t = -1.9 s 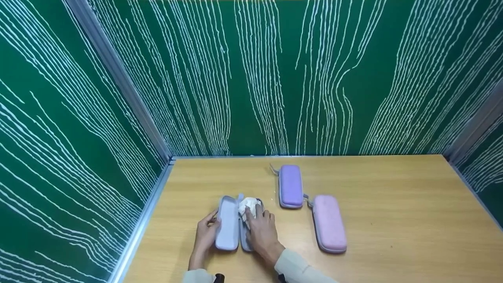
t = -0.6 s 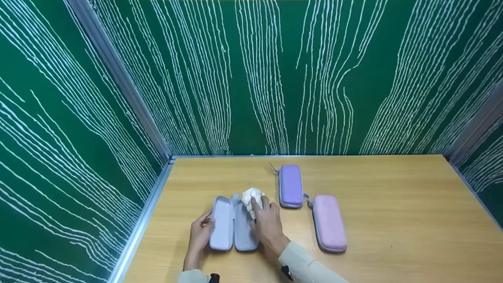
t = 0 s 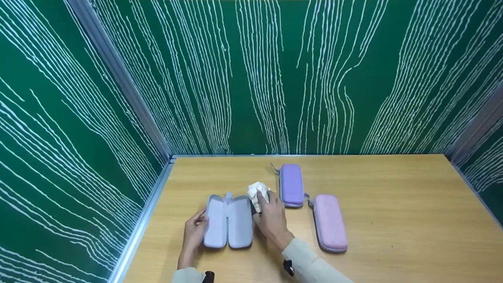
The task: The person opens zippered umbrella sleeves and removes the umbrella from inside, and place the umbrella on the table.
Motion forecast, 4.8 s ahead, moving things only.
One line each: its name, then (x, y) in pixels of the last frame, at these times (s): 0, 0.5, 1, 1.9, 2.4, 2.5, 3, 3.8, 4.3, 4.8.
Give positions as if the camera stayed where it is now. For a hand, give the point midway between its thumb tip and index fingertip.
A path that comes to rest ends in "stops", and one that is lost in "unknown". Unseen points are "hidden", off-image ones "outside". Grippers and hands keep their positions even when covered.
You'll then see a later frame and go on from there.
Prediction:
light gray-blue umbrella case: (228, 222) (219, 216) (216, 212) (214, 205) (213, 202) (212, 202) (212, 199) stops
white folded umbrella: (260, 201) (261, 205) (259, 208) (255, 201) (251, 199) stops
left hand: (216, 211) (208, 206) (205, 202) (204, 195) (203, 192) (203, 191) (203, 189) (202, 196) (230, 206) (252, 215)
right hand: (268, 201) (268, 203) (266, 204) (261, 198) (257, 194) (257, 193) (254, 193) (266, 198) (284, 210) (299, 219)

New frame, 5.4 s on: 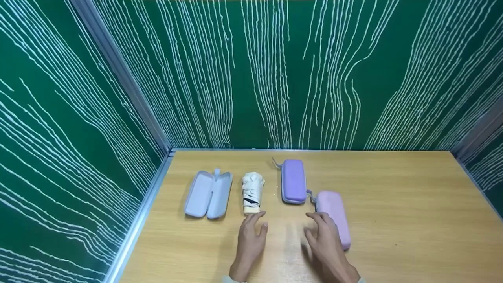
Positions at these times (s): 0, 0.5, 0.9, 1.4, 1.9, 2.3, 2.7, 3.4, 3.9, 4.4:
left hand: (276, 216) (292, 213) (299, 213) (319, 218) (338, 228) (347, 233) (353, 235) (351, 237) stops
right hand: (317, 219) (329, 217) (337, 214) (346, 208) (350, 204) (350, 198) (349, 197) (349, 198) (350, 199) (352, 201)

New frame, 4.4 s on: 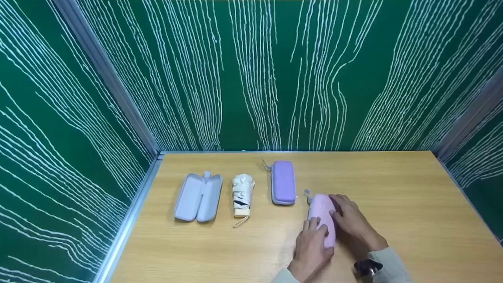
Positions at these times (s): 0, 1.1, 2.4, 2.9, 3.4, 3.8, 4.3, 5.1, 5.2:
left hand: (340, 239) (336, 236) (329, 238) stops

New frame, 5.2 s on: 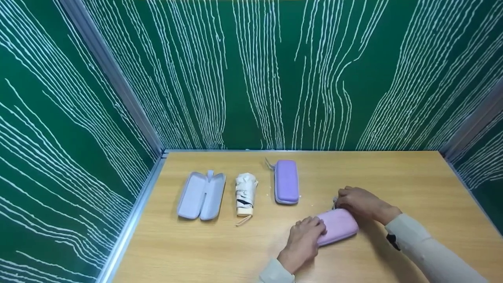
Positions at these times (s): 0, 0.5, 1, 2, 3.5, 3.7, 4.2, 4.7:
right hand: (348, 205) (355, 206) (360, 206) (369, 216) (373, 221) (373, 222) (370, 224) (363, 224)

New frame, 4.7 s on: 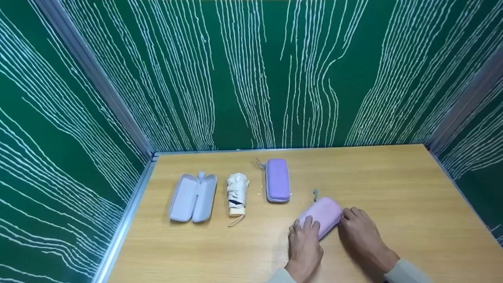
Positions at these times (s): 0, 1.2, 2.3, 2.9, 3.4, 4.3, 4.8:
left hand: (325, 233) (327, 233) (325, 233) (324, 234) (328, 231) (330, 226) (329, 223)
right hand: (353, 219) (349, 225) (348, 227) (346, 227) (342, 229) (342, 234) (341, 236)

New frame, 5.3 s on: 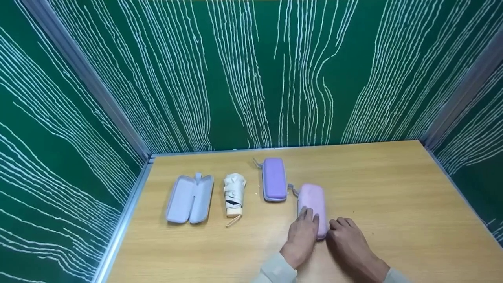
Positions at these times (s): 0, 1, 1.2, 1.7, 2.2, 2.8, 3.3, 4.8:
left hand: (323, 219) (327, 218) (329, 217) (333, 218) (334, 218) (338, 220) (332, 221) (335, 216)
right hand: (342, 232) (349, 233) (349, 232) (349, 232) (345, 235) (348, 235) (353, 235) (354, 234)

